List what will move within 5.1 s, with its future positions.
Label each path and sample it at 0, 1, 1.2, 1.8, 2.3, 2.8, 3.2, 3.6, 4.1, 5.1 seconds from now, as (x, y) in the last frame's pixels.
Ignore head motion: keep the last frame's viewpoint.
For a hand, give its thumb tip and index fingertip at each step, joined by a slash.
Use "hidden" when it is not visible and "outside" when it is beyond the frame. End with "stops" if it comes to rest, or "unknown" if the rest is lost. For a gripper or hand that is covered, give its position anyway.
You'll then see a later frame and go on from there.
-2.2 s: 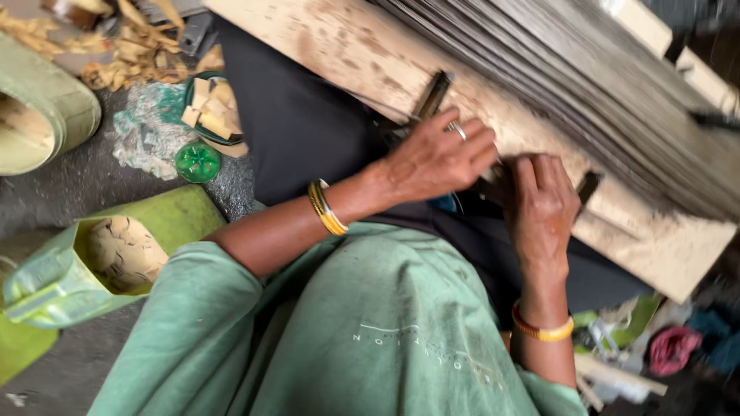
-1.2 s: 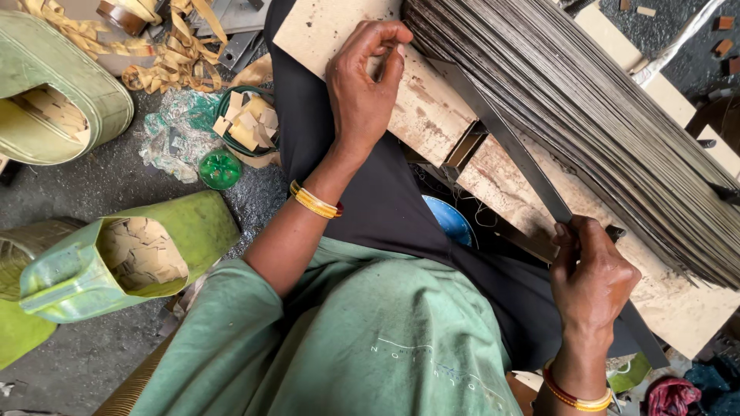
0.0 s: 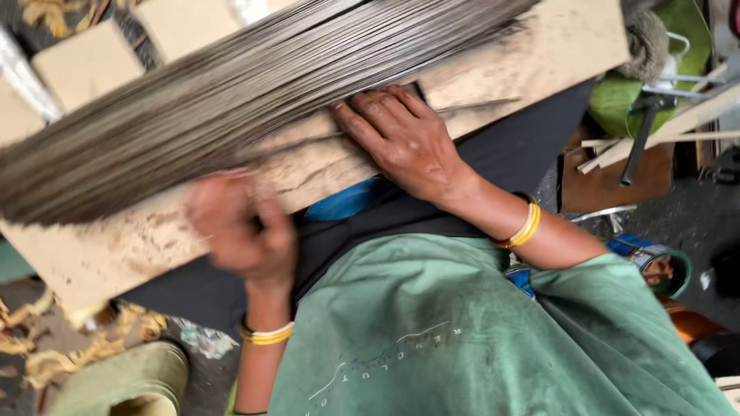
thin grey metal lamination strip: (295, 146) (335, 131) (336, 136) (335, 129) (355, 101) (317, 110) hidden hidden hidden hidden
left hand: (270, 189)/(252, 178) (383, 93)/(389, 87) (379, 96)/(387, 88) (382, 95)/(388, 89) (395, 79)/(396, 89) (270, 147)/(267, 129) (193, 171)/(195, 167) (190, 167)/(193, 167) (167, 221)/(163, 207) (133, 23)/outside
right hand: (355, 139)/(347, 104) (531, 50)/(548, 26) (514, 55)/(535, 29) (494, 59)/(524, 43) (506, 50)/(532, 33) (471, 55)/(460, 36) (455, 59)/(460, 50) (477, 58)/(468, 54) outside outside

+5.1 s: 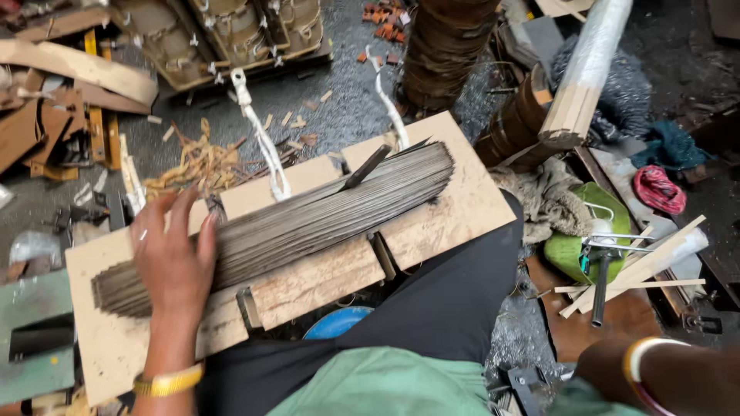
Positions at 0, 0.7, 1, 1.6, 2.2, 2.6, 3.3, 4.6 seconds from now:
left hand: (213, 214)/(194, 191) (243, 197)/(217, 162) (243, 207)/(226, 174) (265, 314)/(256, 275) (260, 257)/(249, 224) (252, 236)/(242, 203) (251, 220)/(232, 191) (252, 223)/(234, 196)

